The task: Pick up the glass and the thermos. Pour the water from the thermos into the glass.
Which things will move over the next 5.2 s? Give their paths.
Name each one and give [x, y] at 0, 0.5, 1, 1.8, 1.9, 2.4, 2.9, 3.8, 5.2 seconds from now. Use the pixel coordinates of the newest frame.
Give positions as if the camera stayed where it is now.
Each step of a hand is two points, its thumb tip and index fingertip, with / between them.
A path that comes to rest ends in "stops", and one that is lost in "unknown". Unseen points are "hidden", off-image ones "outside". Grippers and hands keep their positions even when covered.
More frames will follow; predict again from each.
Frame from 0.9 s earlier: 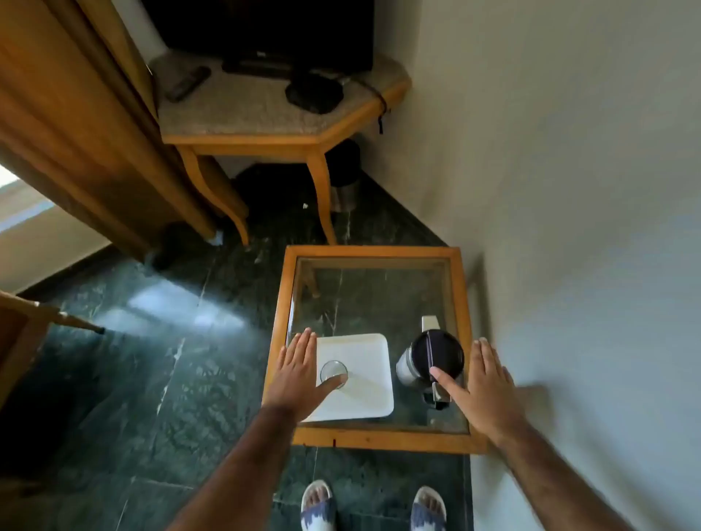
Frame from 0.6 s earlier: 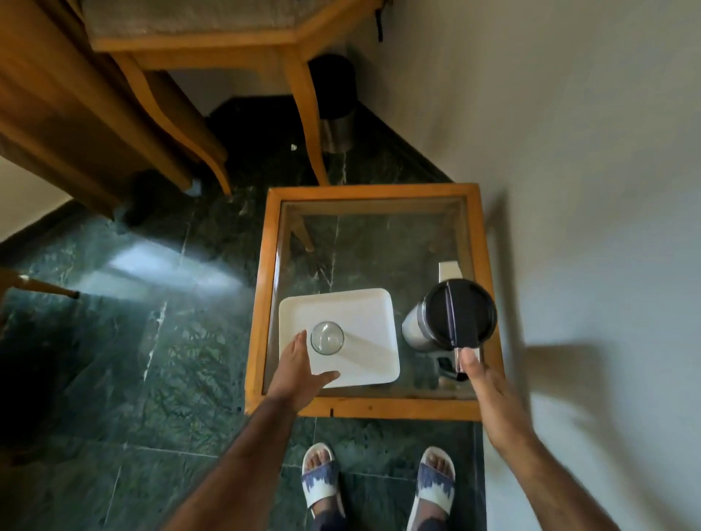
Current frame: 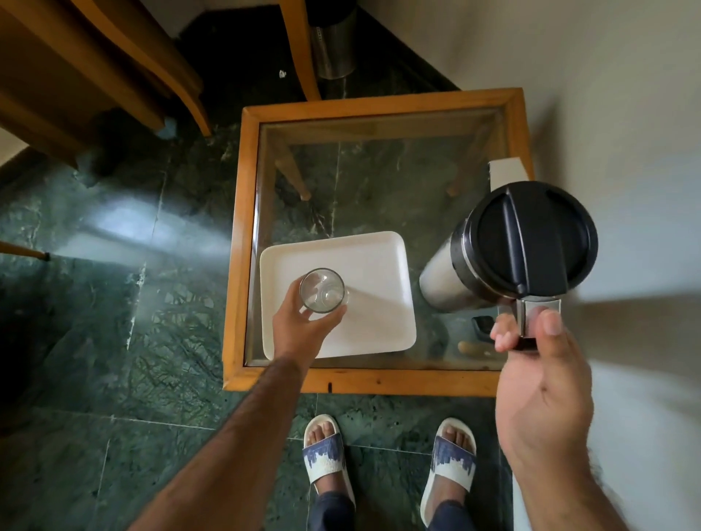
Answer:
clear drinking glass: [322, 292] [317, 266] hidden hidden hidden hidden hidden hidden hidden
steel thermos with black lid: [502, 256] [534, 245] hidden hidden hidden hidden hidden hidden hidden
left hand: [346, 308]/[320, 281] [340, 292]/[312, 254] [355, 139]/[267, 12] unknown
right hand: [548, 311]/[516, 333] [634, 272]/[620, 315] unknown

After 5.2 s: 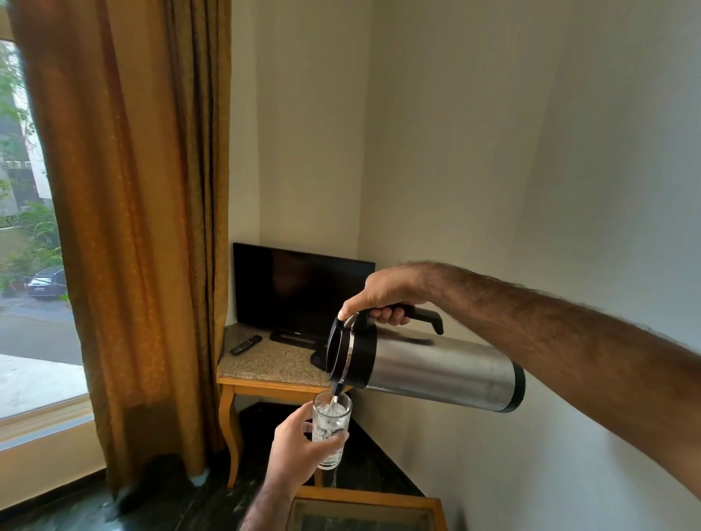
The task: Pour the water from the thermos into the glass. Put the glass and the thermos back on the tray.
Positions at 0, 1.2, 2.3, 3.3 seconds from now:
clear drinking glass: [330, 430] [328, 422] outside outside
steel thermos with black lid: [425, 367] [413, 389] [425, 512] outside
left hand: [348, 437]/[335, 409] [348, 431]/[330, 401] outside/[335, 526] outside
right hand: [341, 315]/[375, 311] [361, 319]/[398, 332] [454, 507]/[442, 511] outside

